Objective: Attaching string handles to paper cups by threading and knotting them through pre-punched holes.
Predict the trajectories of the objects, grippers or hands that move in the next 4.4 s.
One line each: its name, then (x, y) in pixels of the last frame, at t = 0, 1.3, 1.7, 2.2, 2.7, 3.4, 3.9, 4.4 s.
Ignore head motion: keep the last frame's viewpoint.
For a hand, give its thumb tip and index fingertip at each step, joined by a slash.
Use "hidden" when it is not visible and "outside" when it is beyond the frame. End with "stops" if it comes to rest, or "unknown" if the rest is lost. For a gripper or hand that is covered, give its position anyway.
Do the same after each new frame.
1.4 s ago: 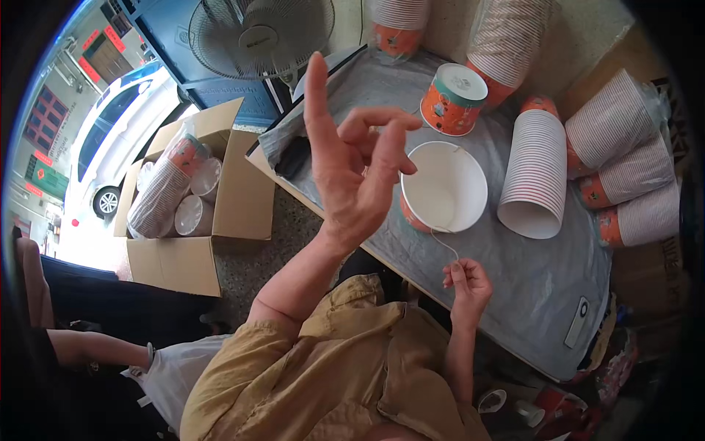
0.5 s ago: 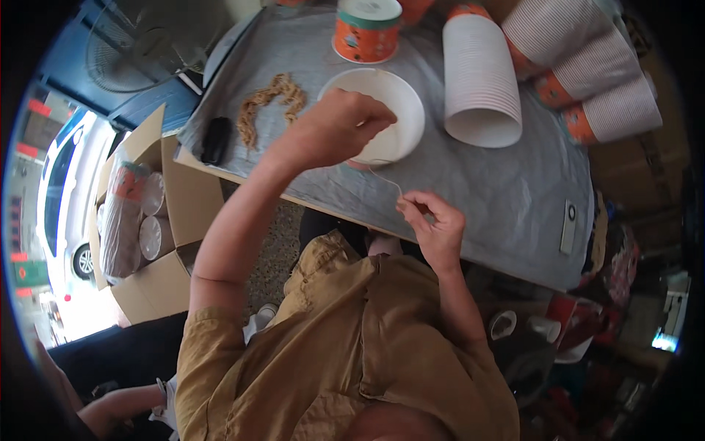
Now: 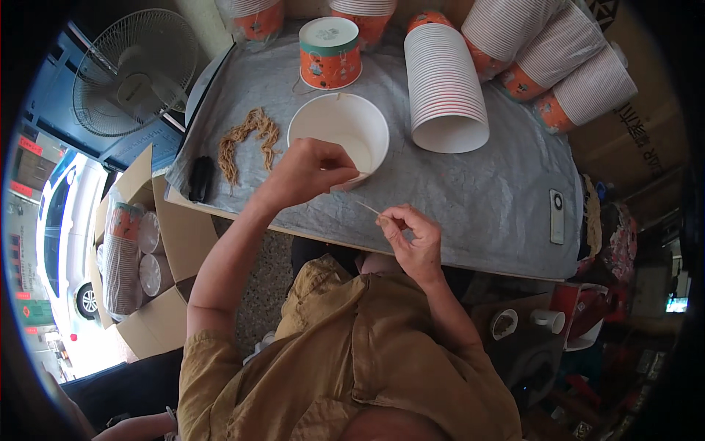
orange paper bucket with white interior: (342, 138) (349, 151) (358, 153) (352, 144) (352, 144) (352, 144) (366, 144) (367, 159)
single twine string: (368, 207) (356, 155) (379, 143) (363, 169) (373, 183) (375, 174) (385, 146) (393, 180)
left hand: (352, 174)/(347, 176) (337, 116)/(350, 98) (358, 115)/(370, 92) (360, 165)/(374, 154) (365, 178)/(377, 160) (369, 184)/(375, 193) (375, 184)/(386, 189) (356, 207)/(366, 193)
right hand: (384, 219)/(383, 217) (368, 205)/(366, 198) (379, 192)/(379, 183) (375, 187)/(375, 178) (383, 187)/(391, 186) (380, 185)/(390, 182) (387, 177)/(393, 184) (408, 167)/(407, 176)

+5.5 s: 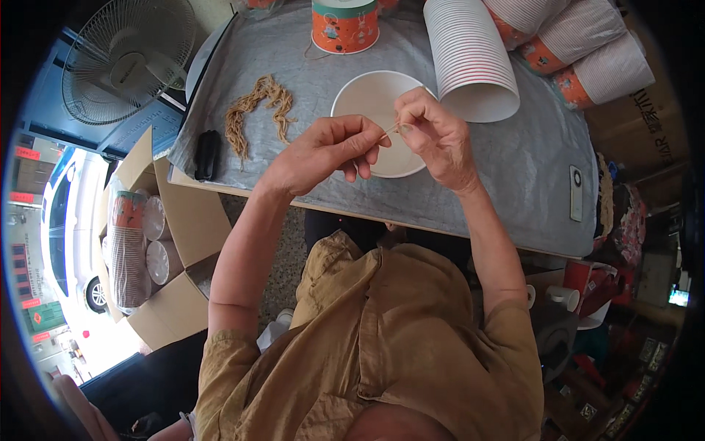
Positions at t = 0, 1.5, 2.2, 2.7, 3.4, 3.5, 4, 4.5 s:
orange paper bucket with white interior: (386, 122) (406, 119) stops
single twine string: (393, 129) (400, 135) (392, 132) (391, 138) (396, 138) (399, 140) (401, 144) (398, 147)
left hand: (379, 129)/(385, 150) (393, 150)/(389, 136) (384, 138)/(385, 130) (383, 143)/(385, 134) (391, 145)/(392, 137) (392, 148)/(394, 140) (393, 146)/(394, 142) (393, 152)/(389, 148)
right hand: (402, 128)/(405, 129) (403, 132)/(402, 141) (401, 153)/(406, 137) (398, 149)/(404, 141) (403, 141)/(400, 141) (404, 141)/(401, 141) (408, 131)/(402, 134) (405, 147)/(403, 148)

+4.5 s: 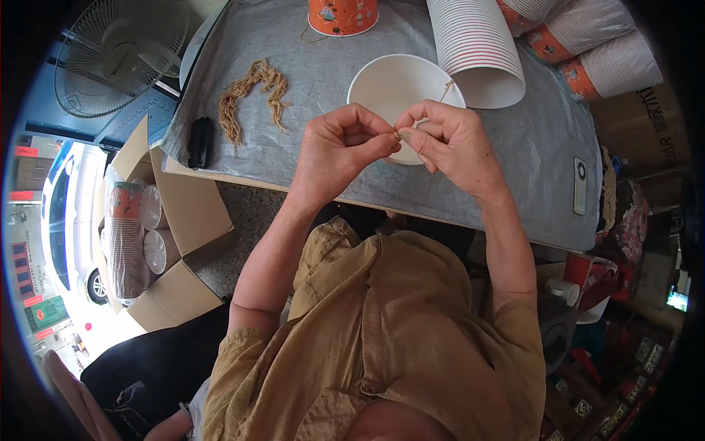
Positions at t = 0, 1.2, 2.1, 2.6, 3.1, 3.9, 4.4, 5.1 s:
orange paper bucket with white interior: (407, 106) (410, 111) (410, 111) (411, 111) (410, 112) (416, 126) (416, 135) (409, 103)
single twine string: (398, 131) (400, 128) (404, 124) (402, 117) (408, 126) (419, 116) (421, 109) (340, 53)
left hand: (393, 137)/(388, 133) (394, 133)/(392, 123) (398, 129)/(396, 127) (393, 119)/(401, 118) (394, 125)/(402, 128) (392, 134)/(395, 118) (396, 138)/(391, 137) (335, 118)/(347, 118)
right hand: (406, 132)/(403, 133) (408, 126)/(402, 126) (410, 118)/(408, 128) (410, 113)/(406, 115) (408, 111)/(407, 105) (441, 98)/(446, 94) (445, 92)/(448, 90) outside

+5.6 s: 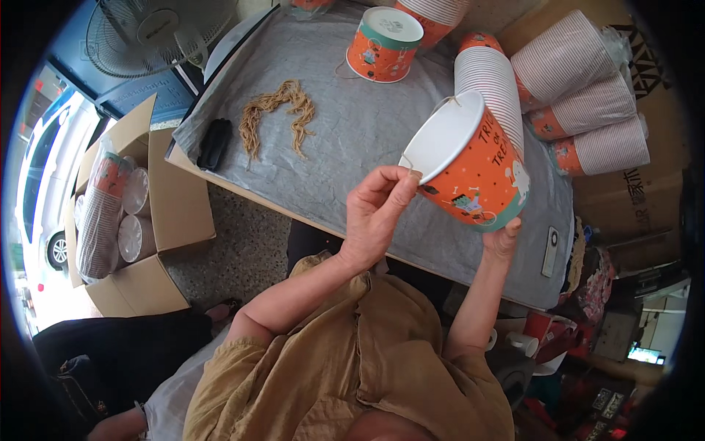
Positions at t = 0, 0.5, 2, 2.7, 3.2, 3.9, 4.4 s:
orange paper bucket with white interior: (468, 163) (461, 173) (416, 12) (396, 46) (390, 55) (389, 62) (391, 63)
single twine string: (424, 123) (385, 187) (362, 41) hidden hidden hidden hidden
left hand: (410, 183)/(416, 177) (347, 114)/(350, 85) (347, 16)/(348, 0) (355, 63)/(356, 44) (354, 82)/(351, 62) (365, 105)/(353, 88) (374, 103)/(369, 102)
right hand: (514, 227)/(510, 162) (524, 216)/(507, 171) outside (391, 11)/outside (383, 21)/(405, 4) (376, 31)/(400, 17) (380, 29)/(397, 16)

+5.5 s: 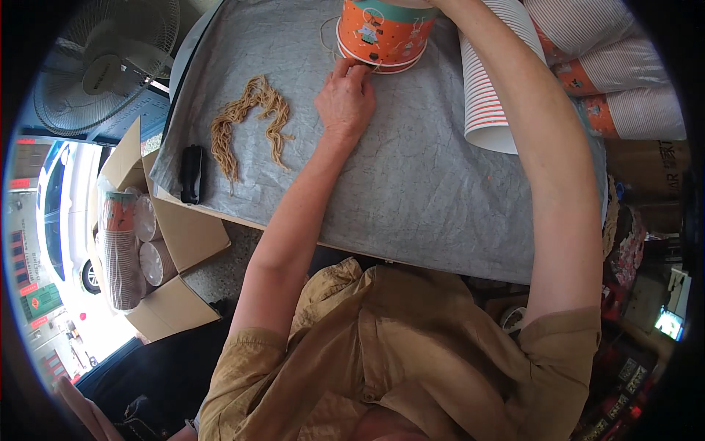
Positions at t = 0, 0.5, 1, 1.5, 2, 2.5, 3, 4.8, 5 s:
orange paper bucket with white interior: (386, 30) (391, 30) (406, 29) (392, 32) (388, 29) (359, 23) (365, 16) stops
orange paper bucket with white interior: hidden hidden hidden hidden hidden hidden hidden (438, 157) (424, 145)
left hand: (366, 80)/(366, 72) (383, 71)/(370, 65) (382, 66)/(378, 63) (364, 66)/(362, 64) (337, 62)/(338, 59) (286, 38)/(293, 30) (312, 55)/(322, 41) (204, 397)/(214, 406) outside
right hand: outside outside outside outside outside (334, 1)/outside outside (501, 200)/(495, 211) (484, 199)/(477, 202)

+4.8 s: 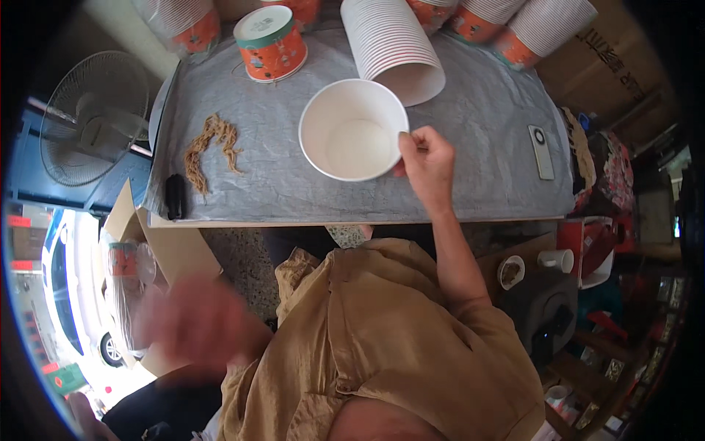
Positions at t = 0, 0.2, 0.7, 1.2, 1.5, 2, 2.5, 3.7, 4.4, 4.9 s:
orange paper bucket with white interior: (354, 130) (341, 126) (336, 125) (331, 151) (324, 160) (321, 171) (320, 179) (324, 99) stops
bundle of tan twine strings: (211, 128) (211, 128) (211, 128) (211, 128) (211, 128) (211, 128) (211, 128) (211, 128) (217, 146) (220, 149)
left hand: (158, 300)/(162, 301) outside outside (292, 118)/(285, 94) (300, 127)/(310, 113) (302, 135)/(308, 125) (303, 138)/(309, 131) (248, 224)/(250, 214) (257, 179)/(254, 176) (256, 156)/(219, 141)
right hand: (404, 135)/(406, 148) (390, 140)/(389, 148) (377, 156)/(371, 142) (380, 175)/(372, 165) (366, 180)/(360, 147) (321, 215)/(334, 136) (327, 229)/(331, 156) (359, 137)/(375, 104) (324, 189)/(321, 182) (256, 144)/(254, 142)

